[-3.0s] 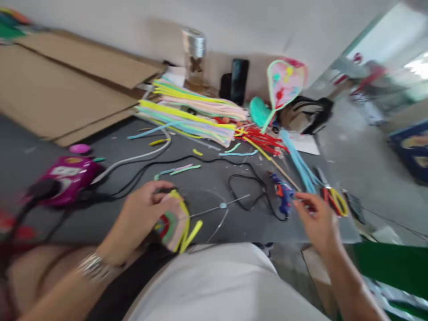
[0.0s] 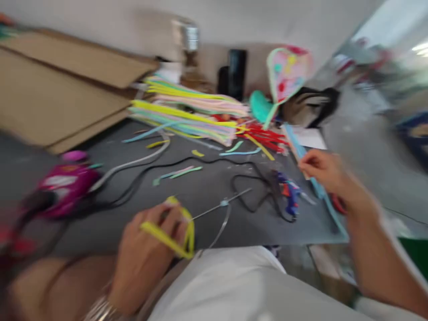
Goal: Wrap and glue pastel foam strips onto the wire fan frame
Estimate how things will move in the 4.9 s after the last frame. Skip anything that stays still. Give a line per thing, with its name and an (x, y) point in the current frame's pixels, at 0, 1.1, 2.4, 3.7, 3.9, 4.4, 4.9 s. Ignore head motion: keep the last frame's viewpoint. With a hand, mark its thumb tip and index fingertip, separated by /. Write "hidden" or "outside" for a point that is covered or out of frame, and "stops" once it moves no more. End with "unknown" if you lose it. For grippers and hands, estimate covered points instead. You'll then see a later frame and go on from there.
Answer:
wooden stick: (296, 153) (136, 170) (142, 167) (208, 155) (185, 153) (160, 167) (167, 164)
left hand: (182, 226)/(184, 218) (176, 223)/(176, 208) (176, 224)/(176, 209) (176, 224)/(179, 209) (177, 224)/(180, 210) (176, 224)/(180, 211) (176, 224)/(180, 213)
right hand: (302, 155)/(303, 157) (147, 189)/(153, 187) (153, 191)/(159, 190) (196, 168)/(203, 173) (163, 175)/(169, 181) (151, 188)/(161, 194) (155, 186)/(162, 192)

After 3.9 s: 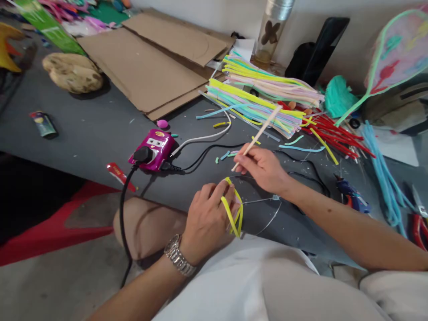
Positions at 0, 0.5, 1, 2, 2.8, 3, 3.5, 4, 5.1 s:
wooden stick: (257, 138) (229, 146) (236, 145) (229, 147) (230, 151) (236, 146) (229, 149) (238, 145) (252, 264)
right hand: (239, 155)/(239, 162) (223, 165)/(228, 172) (226, 164)/(230, 171) (222, 167)/(228, 175) (225, 171)/(231, 178) (227, 167)/(232, 174) (224, 169)/(229, 176) (229, 166)/(232, 173) (248, 236)/(241, 237)

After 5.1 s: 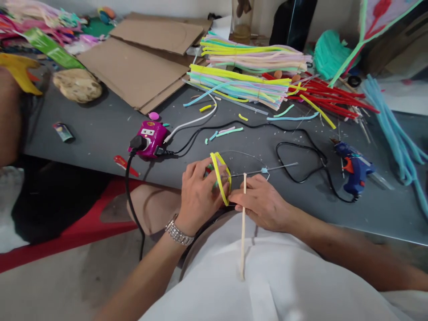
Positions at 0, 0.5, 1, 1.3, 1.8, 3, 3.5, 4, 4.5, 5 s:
wire fan frame with pastel strips: (226, 177) (225, 177) (226, 177) (226, 178) (227, 176) (226, 179) (225, 178) (219, 170) (213, 167) (176, 173)
wooden stick: (243, 226) (243, 226) (243, 219) (246, 218) (247, 220) (249, 215) (247, 217) (252, 152) (262, 121) (248, 148)
left hand: (225, 182)/(227, 169) (223, 181)/(226, 170) (224, 179)/(226, 170) (223, 181)/(226, 170) (222, 179)/(226, 171) (222, 181)/(227, 175) (224, 181)/(228, 175) (218, 174)/(226, 172) (222, 176)/(223, 167) (177, 186)/(183, 178)
right hand: (238, 203)/(232, 206) (236, 202)/(235, 206) (239, 195)/(237, 204) (242, 195)/(236, 200) (242, 197)/(236, 202) (246, 197)/(234, 195) (241, 201)/(236, 205) (228, 144)/(238, 143) (235, 112)/(242, 108) (247, 123)/(233, 122)

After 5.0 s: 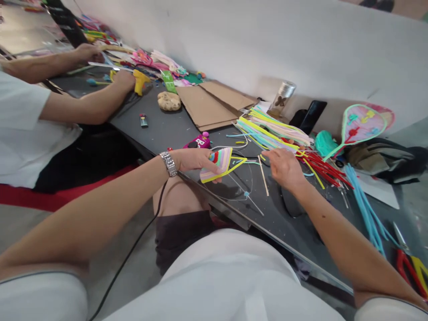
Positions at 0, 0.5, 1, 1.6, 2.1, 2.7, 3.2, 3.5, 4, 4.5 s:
wire fan frame with pastel strips: (224, 169) (248, 160) (252, 162) (249, 165) (249, 167) (243, 167) (239, 167) (238, 166) (233, 165) (227, 166)
wooden stick: (263, 176) (268, 177) (275, 166) hidden hidden hidden (264, 166) (266, 162) (261, 159) hidden
left hand: (225, 176)/(222, 176) (240, 145)/(243, 156) (250, 167)/(250, 171) (248, 168)/(246, 173) (250, 176)/(245, 177) (245, 176)/(239, 179) (240, 175)/(236, 177) (240, 175)/(235, 178) (235, 177)/(230, 179) (233, 180)/(228, 181)
right hand: (268, 160)/(259, 157) (260, 165)/(263, 168) (262, 173)/(261, 177) (255, 180)/(248, 179) (254, 182)/(248, 182) (254, 182)/(250, 182) (260, 184)/(267, 169) (252, 184)/(252, 184) (238, 177)/(236, 180) (229, 176)/(236, 184)

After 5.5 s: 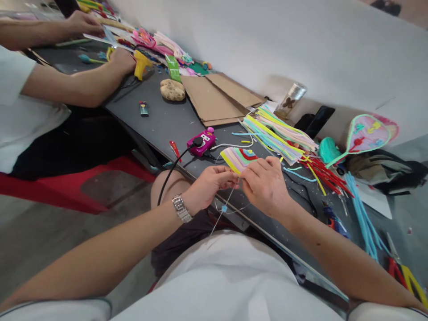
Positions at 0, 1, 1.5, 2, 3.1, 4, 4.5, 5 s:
wire fan frame with pastel strips: (239, 164) (235, 159) (235, 160) (238, 162) (247, 168) (241, 160) (240, 162) (245, 157)
wooden stick: hidden hidden hidden hidden (284, 190) hidden hidden (266, 173)
left hand: (243, 178)/(239, 180) (241, 172)/(237, 177) (241, 172)/(235, 177) (244, 175)/(239, 173) (245, 180)/(241, 180) (242, 173)/(237, 174) (244, 174)/(239, 175) (246, 170)/(240, 169)
right hand: (244, 176)/(245, 182) (243, 172)/(243, 178) (242, 172)/(243, 177) (249, 171)/(249, 178) (276, 175)/(273, 175) (269, 162)/(267, 163) (267, 163)/(268, 165) (274, 172)/(272, 172)

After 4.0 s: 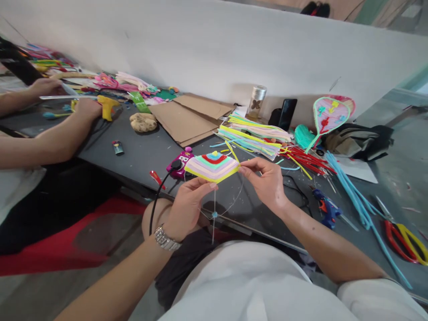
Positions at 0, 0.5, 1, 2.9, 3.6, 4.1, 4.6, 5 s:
wire fan frame with pastel strips: (213, 173) (213, 175) (215, 170) hidden (225, 196) stops
wooden stick: hidden hidden (247, 176) (259, 171) stops
blue hot glue gun: (327, 208) (327, 208) (327, 208) (335, 195) (266, 172) (250, 158) (246, 155) (245, 156)
right hand: (240, 167)/(239, 168) (238, 169)/(240, 170) (241, 178)/(243, 177) (327, 202)/(334, 213) (263, 197)/(262, 197) (244, 176)/(243, 178) stops

